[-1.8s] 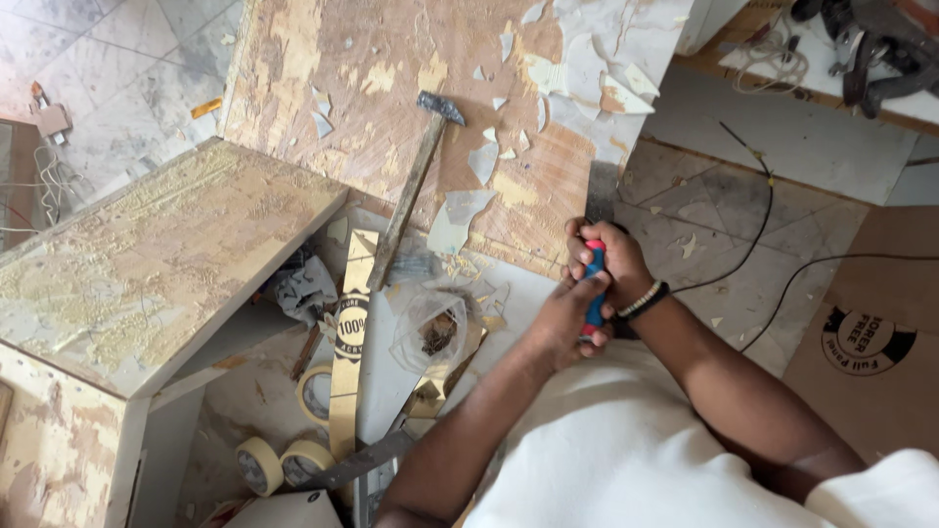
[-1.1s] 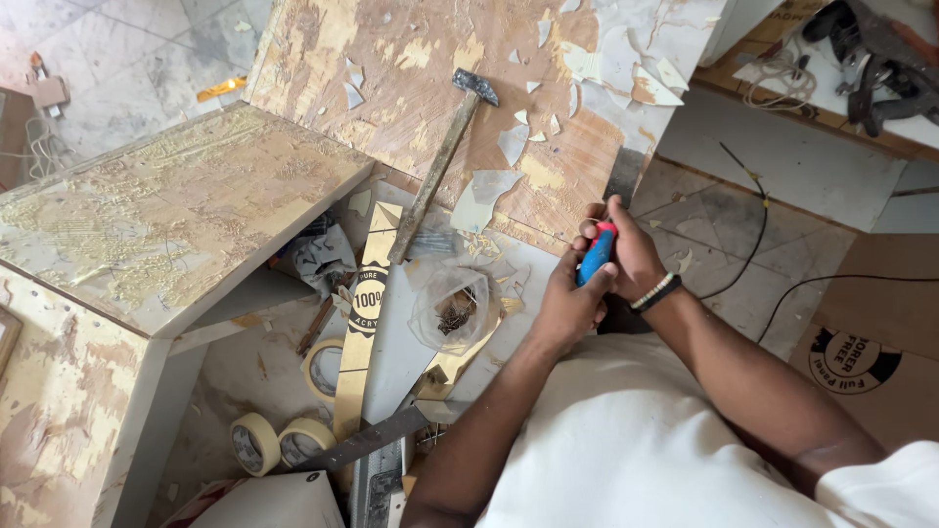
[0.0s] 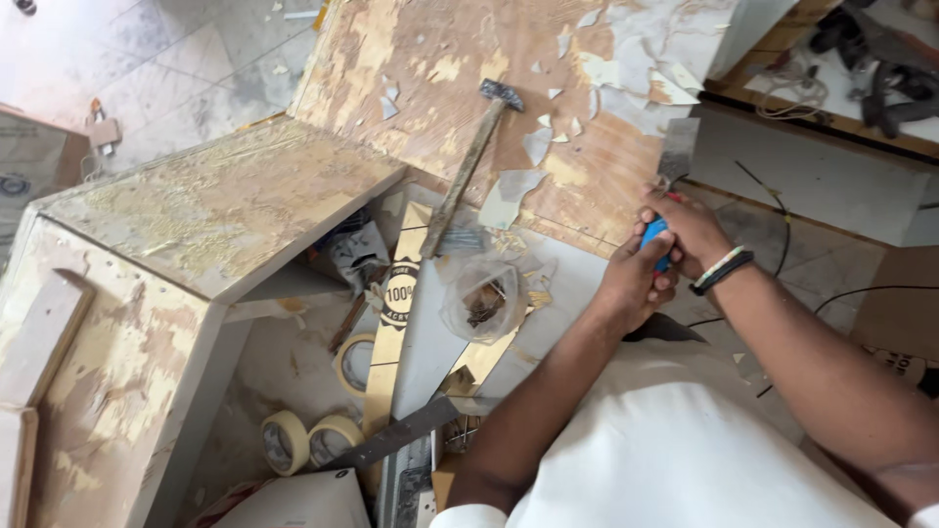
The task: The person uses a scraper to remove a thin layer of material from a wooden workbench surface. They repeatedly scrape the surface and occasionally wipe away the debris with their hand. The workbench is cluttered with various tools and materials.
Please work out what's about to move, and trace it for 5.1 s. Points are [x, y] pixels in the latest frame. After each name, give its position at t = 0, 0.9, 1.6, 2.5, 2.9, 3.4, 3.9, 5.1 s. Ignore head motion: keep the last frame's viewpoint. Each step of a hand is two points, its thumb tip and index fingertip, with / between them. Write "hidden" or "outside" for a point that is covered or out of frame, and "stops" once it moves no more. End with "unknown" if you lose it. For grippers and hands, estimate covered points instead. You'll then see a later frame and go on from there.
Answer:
chisel scraper with blue and red handle: [668, 198] [651, 192] [646, 200] [643, 197] [658, 187] [702, 78] [648, 181] [655, 117]
left hand: [664, 236]/[665, 246] [651, 227]/[650, 233] [648, 233]/[648, 244] [651, 223]/[654, 233] [670, 219]/[671, 232] [696, 132]/[700, 144] [656, 215]/[658, 223] [674, 156]/[669, 165]
right hand: [647, 190]/[647, 209] [633, 185]/[626, 189] [623, 204]/[618, 205] [626, 186]/[614, 190] [641, 181]/[628, 182] [681, 80]/[679, 100] [628, 171]/[624, 181] [635, 116]/[632, 119]

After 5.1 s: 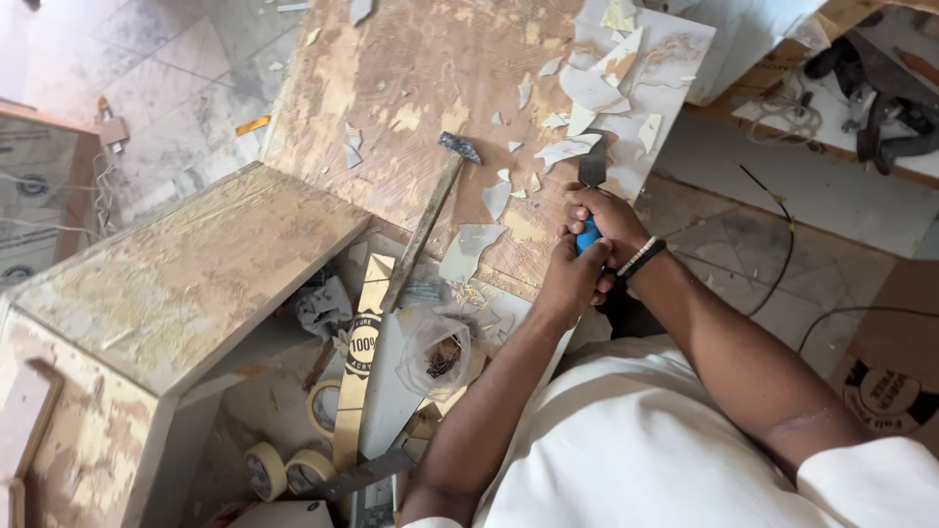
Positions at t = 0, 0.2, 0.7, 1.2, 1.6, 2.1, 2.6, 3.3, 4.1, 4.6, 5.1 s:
chisel scraper with blue and red handle: [590, 202] [601, 187] [656, 270] [709, 237] [713, 198] [718, 154] [715, 152] [683, 209] [573, 263] [575, 264] [556, 229]
curved white laminate shard: [566, 150] [566, 150] [566, 150] [580, 116] [503, 96] [484, 120] stops
left hand: [605, 245]/[603, 251] [618, 247]/[590, 235] [651, 309]/[642, 312] [589, 162]/[574, 130] [532, 134]/[501, 109] [648, 200]/[613, 164] [652, 188]/[619, 154] [657, 238]/[628, 225] [571, 300]/[579, 317] [570, 294]/[582, 313] [550, 260]/[548, 283]
right hand: [572, 198]/[570, 199] [588, 189]/[583, 185] [641, 254]/[635, 248] [690, 230]/[683, 224] [694, 193]/[686, 190] [701, 154]/[690, 153] [695, 150]/[684, 150] [670, 200]/[659, 197] [563, 253]/[555, 254] [562, 255]/[558, 257] [547, 214]/[545, 221]

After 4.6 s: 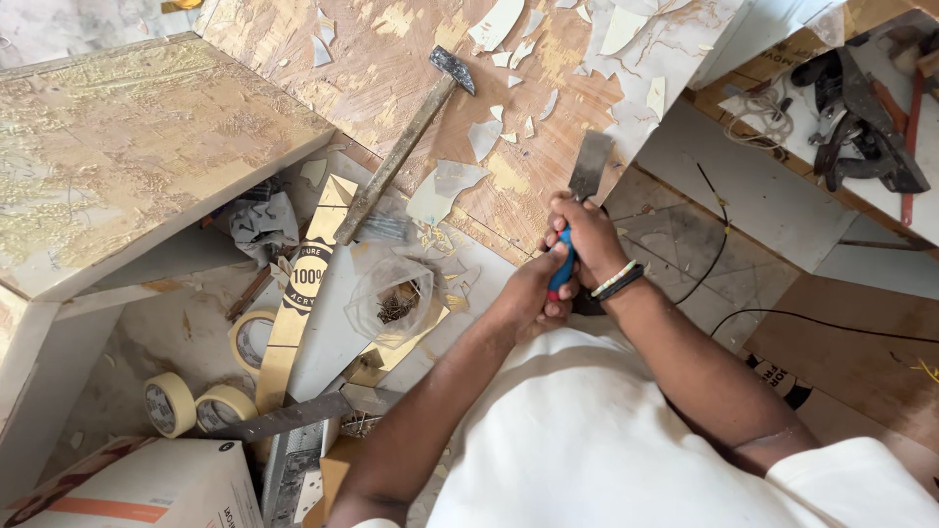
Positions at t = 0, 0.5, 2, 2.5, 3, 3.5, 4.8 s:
chisel scraper with blue and red handle: [574, 214] [561, 171] [593, 190] [597, 190] [595, 170] [597, 146] [554, 190]
left hand: [564, 245]/[572, 268] [551, 204]/[539, 231] [585, 228]/[550, 240] [598, 259]/[591, 258] [593, 222]/[578, 236] [590, 190]/[592, 214] [559, 248]/[553, 256]
right hand: [560, 202]/[555, 203] [552, 153]/[548, 160] [586, 185]/[579, 190] [596, 182]/[587, 193] [589, 156]/[581, 167] [588, 143]/[580, 145] [681, 103]/[656, 85]

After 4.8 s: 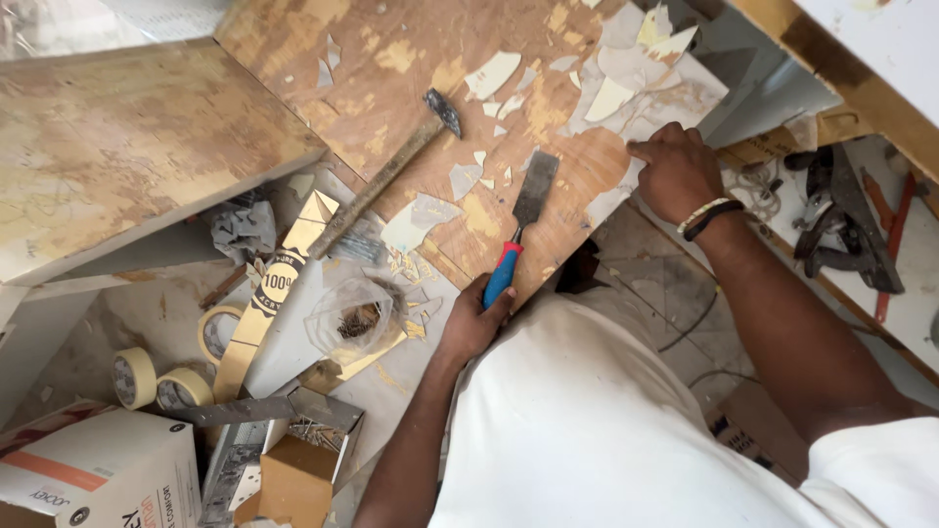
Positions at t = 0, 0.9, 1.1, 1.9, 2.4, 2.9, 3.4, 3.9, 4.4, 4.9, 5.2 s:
chisel scraper with blue and red handle: [516, 235] [515, 237] [515, 237] [517, 234] [521, 237] [521, 234] [530, 246] [565, 234] [565, 215] [568, 206] [575, 190]
left hand: [513, 291]/[508, 297] [514, 295]/[508, 300] [513, 294]/[508, 297] [516, 291]/[509, 299] [518, 293]/[513, 299] [519, 291]/[514, 295] [534, 312]/[528, 309] [577, 300]/[572, 305] [573, 285]/[571, 285] [578, 270]/[571, 262] [592, 258]/[561, 238]
right hand: [652, 169]/[631, 148] [632, 178]/[619, 138] [603, 199]/[596, 158] [600, 201]/[599, 157] [591, 204]/[603, 156] [584, 205]/[603, 151] [546, 241]/[551, 215] [561, 233]/[549, 230] [556, 215]/[545, 219] [561, 197]/[552, 201] [581, 179]/[565, 183]

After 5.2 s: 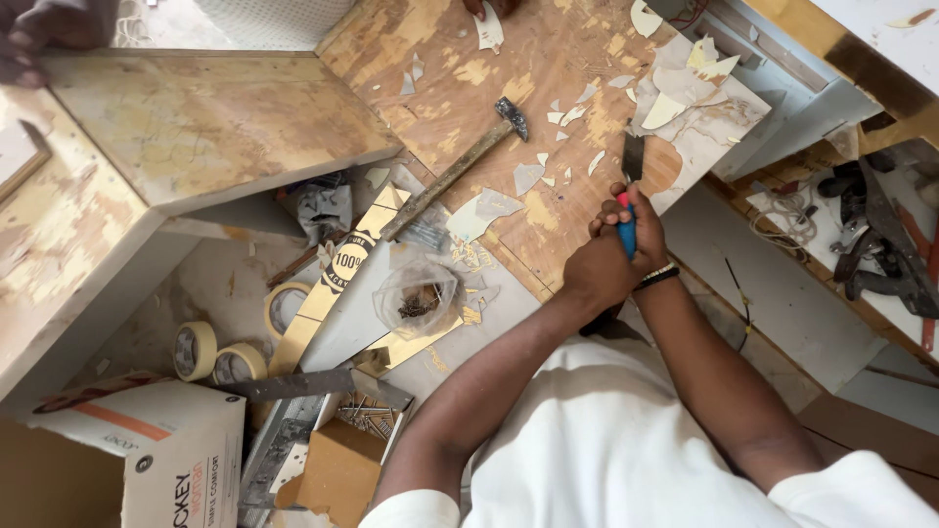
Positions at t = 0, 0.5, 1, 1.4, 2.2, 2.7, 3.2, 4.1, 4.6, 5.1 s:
chisel scraper with blue and red handle: [627, 195] [626, 195] [623, 202] [621, 202] [663, 172] [627, 202] [626, 190] [659, 182] [594, 257] [596, 261]
left hand: [642, 256]/[611, 240] [640, 250]/[630, 251] [622, 240]/[628, 268] [619, 239]/[628, 264] [714, 219]/[678, 240] [648, 242]/[632, 266] [636, 218]/[627, 233] [700, 251]/[660, 232] [576, 319]/[574, 305] [577, 302]/[573, 303]
right hand: [633, 186]/[616, 191] [634, 187]/[615, 190] [629, 215]/[599, 223] [625, 210]/[601, 226] [668, 173]/[652, 185] [621, 213]/[611, 222] [616, 196]/[604, 208] [658, 187]/[644, 193] [589, 254]/[578, 260] [593, 256]/[582, 262]

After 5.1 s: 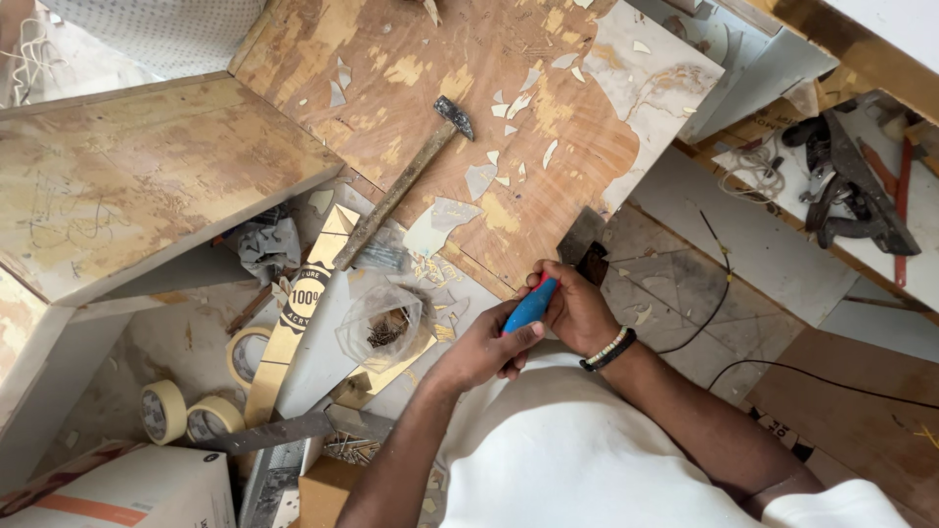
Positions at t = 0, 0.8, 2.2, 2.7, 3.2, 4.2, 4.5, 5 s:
chisel scraper with blue and red handle: [553, 271] [552, 257] [565, 272] [571, 270] [574, 259] [605, 210] [611, 210] [627, 197]
left hand: [538, 324]/[537, 318] [528, 293]/[532, 295] [568, 359]/[532, 273] [566, 336]/[537, 263] [557, 307]/[519, 244] [600, 236]/[564, 190] [601, 230]/[575, 195] [597, 220]/[576, 192]
right hand: [550, 264]/[540, 271] [549, 240]/[536, 244] [547, 253]/[544, 264] [550, 270]/[540, 283] [551, 258]/[544, 273] [595, 216]/[575, 233] [596, 215]/[584, 228] [601, 224]/[584, 220]

